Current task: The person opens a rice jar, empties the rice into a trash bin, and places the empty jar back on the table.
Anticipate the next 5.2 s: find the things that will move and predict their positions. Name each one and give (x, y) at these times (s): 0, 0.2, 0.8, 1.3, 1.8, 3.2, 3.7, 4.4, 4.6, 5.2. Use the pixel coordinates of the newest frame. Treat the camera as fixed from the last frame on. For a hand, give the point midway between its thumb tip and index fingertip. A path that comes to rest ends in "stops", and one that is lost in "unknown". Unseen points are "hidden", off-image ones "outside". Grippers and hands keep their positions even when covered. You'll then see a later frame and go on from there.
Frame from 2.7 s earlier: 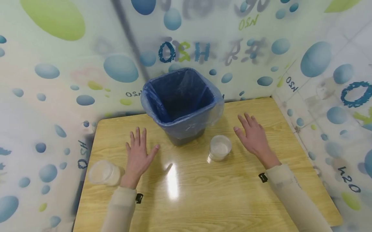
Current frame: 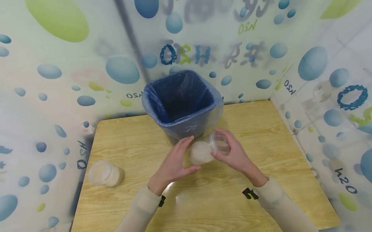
clear plastic rice jar: (206, 150) (203, 150) (200, 151) (197, 151) (196, 151) stops
clear plastic jar lid: (220, 144) (217, 144) (211, 145) (207, 144) stops
right hand: (210, 141) (208, 142) (201, 144) (199, 141) (198, 138) (201, 140) (199, 141) (197, 145) (197, 147) (200, 141)

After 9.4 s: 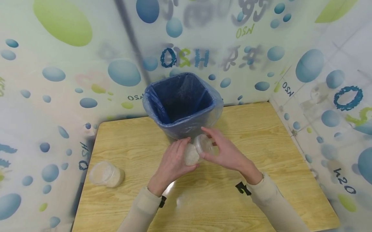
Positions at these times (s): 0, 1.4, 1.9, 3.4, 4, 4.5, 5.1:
clear plastic rice jar: (194, 151) (194, 152) (194, 152) (194, 152) (192, 152) (192, 152) (185, 151)
clear plastic jar lid: (205, 146) (205, 147) (206, 145) (205, 145) (207, 145) (215, 140) (219, 139)
left hand: (191, 152) (191, 153) (190, 152) (191, 152) (189, 153) (188, 153) (180, 152)
right hand: (198, 141) (197, 146) (199, 140) (198, 142) (199, 144) (209, 137) (215, 137)

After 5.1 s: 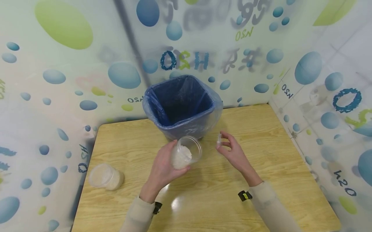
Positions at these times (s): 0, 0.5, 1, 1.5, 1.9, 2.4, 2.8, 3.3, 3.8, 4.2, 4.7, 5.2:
clear plastic rice jar: (185, 153) (180, 152) (169, 142) (155, 125) (154, 114) (152, 111) (152, 111) (153, 112) (155, 112) (154, 110) (154, 108) (153, 107)
clear plastic jar lid: (219, 141) (217, 151) (220, 151) stops
left hand: (180, 155) (175, 153) (164, 144) (151, 127) (149, 117) (147, 114) (147, 114) (147, 115) (149, 114) (146, 113) (147, 110) (148, 108)
right hand: (215, 139) (213, 149) (214, 152) (214, 151) (215, 148) (229, 123) (219, 99) (212, 107) (209, 107) (209, 107) (208, 106) (209, 110)

